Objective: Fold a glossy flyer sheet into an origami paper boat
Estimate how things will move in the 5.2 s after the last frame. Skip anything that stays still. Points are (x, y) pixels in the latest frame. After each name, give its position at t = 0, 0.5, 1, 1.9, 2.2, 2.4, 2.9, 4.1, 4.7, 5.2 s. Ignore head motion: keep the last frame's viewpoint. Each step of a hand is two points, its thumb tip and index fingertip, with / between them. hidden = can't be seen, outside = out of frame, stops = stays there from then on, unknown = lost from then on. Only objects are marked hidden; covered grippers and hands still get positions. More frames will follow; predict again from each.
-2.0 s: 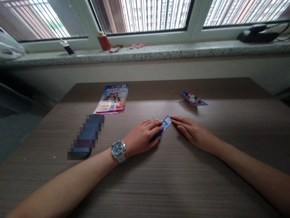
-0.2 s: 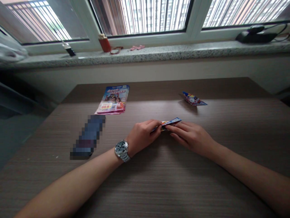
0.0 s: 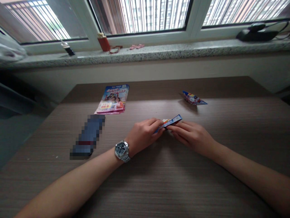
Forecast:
folded glossy flyer: (169, 123) (170, 122) (166, 130) (166, 130) (167, 129) (169, 128) (168, 127) (167, 128) (166, 129) (167, 131)
left hand: (163, 130)/(164, 126) (164, 131)/(164, 131) (160, 130)/(160, 130) (157, 131)/(160, 131) (160, 134)/(162, 129) (164, 143)/(164, 130) (160, 133)/(162, 131) (160, 129)/(158, 128) (160, 129)/(161, 122) (161, 132)/(165, 126)
right hand: (174, 134)/(165, 129) (173, 136)/(166, 129) (174, 135)/(171, 133) (175, 136)/(171, 132) (176, 134)/(172, 130) (178, 133)/(172, 130) (177, 135)/(172, 132) (175, 128)/(174, 129) (174, 129)/(169, 121) (172, 133)/(168, 126)

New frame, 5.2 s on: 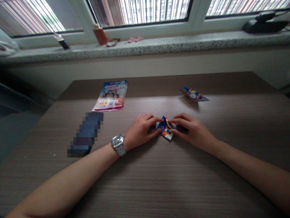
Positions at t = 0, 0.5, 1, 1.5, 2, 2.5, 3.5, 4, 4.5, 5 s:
left hand: (161, 129)/(164, 123) (161, 128)/(164, 121) (157, 126)/(156, 125) (159, 127)/(158, 126) (163, 135)/(167, 123) (165, 139)/(168, 125) (165, 138)/(166, 128) stops
right hand: (172, 130)/(168, 123) (172, 131)/(166, 125) (175, 130)/(167, 124) (174, 135)/(164, 130) (176, 135)/(167, 132) (172, 133)/(165, 128) (169, 136)/(166, 135) (169, 133)/(170, 133) (169, 135)/(168, 134) (173, 137)/(168, 135)

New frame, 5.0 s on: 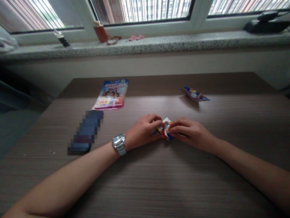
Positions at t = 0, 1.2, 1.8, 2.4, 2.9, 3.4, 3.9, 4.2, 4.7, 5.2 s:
folded glossy flyer: (167, 129) (166, 128) (164, 127) (164, 125) (166, 118) stops
left hand: (166, 137)/(166, 128) (165, 137)/(166, 130) (163, 135)/(165, 128) (162, 132)/(166, 125) (162, 134)/(169, 123) (162, 136)/(169, 126) stops
right hand: (173, 136)/(168, 134) (177, 140)/(167, 136) (177, 142)/(166, 136) (176, 142)/(165, 134) (175, 137)/(166, 126) (177, 132)/(167, 121) (175, 135)/(166, 120) (175, 136)/(167, 119) (175, 134)/(169, 116) (175, 133)/(169, 115)

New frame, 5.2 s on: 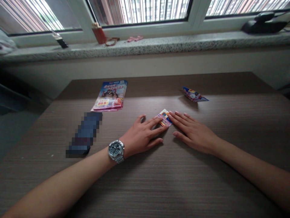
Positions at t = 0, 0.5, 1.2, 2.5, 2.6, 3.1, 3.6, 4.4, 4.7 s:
folded glossy flyer: (164, 119) (165, 119) (169, 126) (170, 124) (170, 124) (170, 124) (168, 126) (169, 125) (170, 124)
left hand: (163, 140)/(169, 127) (162, 140)/(169, 127) (166, 148)/(171, 134) (166, 149)/(171, 134) (166, 149)/(171, 134) (164, 139)/(169, 131) (163, 135)/(166, 129) (161, 130)/(165, 126) (159, 127)/(162, 124)
right hand: (174, 134)/(168, 116) (174, 132)/(170, 113) (171, 135)/(165, 116) (170, 127)/(170, 111) (170, 127)/(170, 111) (174, 128)/(169, 114) (175, 133)/(168, 122) (177, 129)/(170, 123) (179, 128)/(171, 123)

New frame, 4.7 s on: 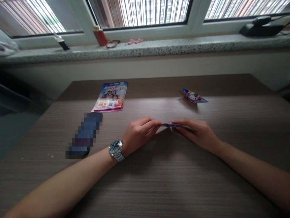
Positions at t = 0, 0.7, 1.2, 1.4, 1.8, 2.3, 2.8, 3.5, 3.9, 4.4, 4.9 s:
folded glossy flyer: (169, 125) (167, 125) (167, 126) (167, 127) (167, 128) (161, 132) (161, 132) (165, 132) (167, 133) (171, 133) (171, 133)
left hand: (159, 128)/(162, 125) (159, 128)/(162, 115) (158, 129)/(163, 121) (159, 130)/(163, 124) (159, 130)/(164, 125) (161, 131)/(162, 124) (158, 127)/(162, 121) (160, 131)/(165, 127) (161, 133)/(167, 127) (162, 136)/(168, 131) (162, 135)/(168, 132)
right hand: (179, 129)/(171, 124) (179, 127)/(172, 119) (175, 128)/(170, 121) (174, 129)/(170, 120) (173, 130)/(168, 123) (172, 138)/(164, 131) (172, 138)/(164, 131) (174, 133)/(168, 132) (173, 133)/(167, 129) (173, 131)/(171, 127) (173, 131)/(167, 127)

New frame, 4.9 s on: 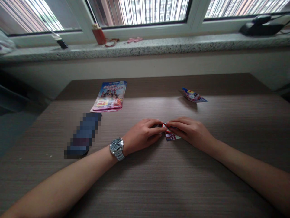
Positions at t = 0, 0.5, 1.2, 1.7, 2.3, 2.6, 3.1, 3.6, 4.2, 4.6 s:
folded glossy flyer: (170, 133) (170, 133) (172, 134) (173, 135) (171, 136) (169, 137) stops
left hand: (161, 135)/(168, 131) (162, 135)/(167, 131) (162, 136)/(169, 132) (162, 137)/(169, 132) (162, 135)/(166, 131) (162, 134)/(162, 132) stops
right hand: (173, 130)/(166, 127) (172, 131)/(167, 127) (170, 128)/(169, 126) (173, 131)/(168, 128) (178, 134)/(166, 131) (174, 138)/(164, 131) (174, 144)/(163, 134) (174, 143)/(164, 135) stops

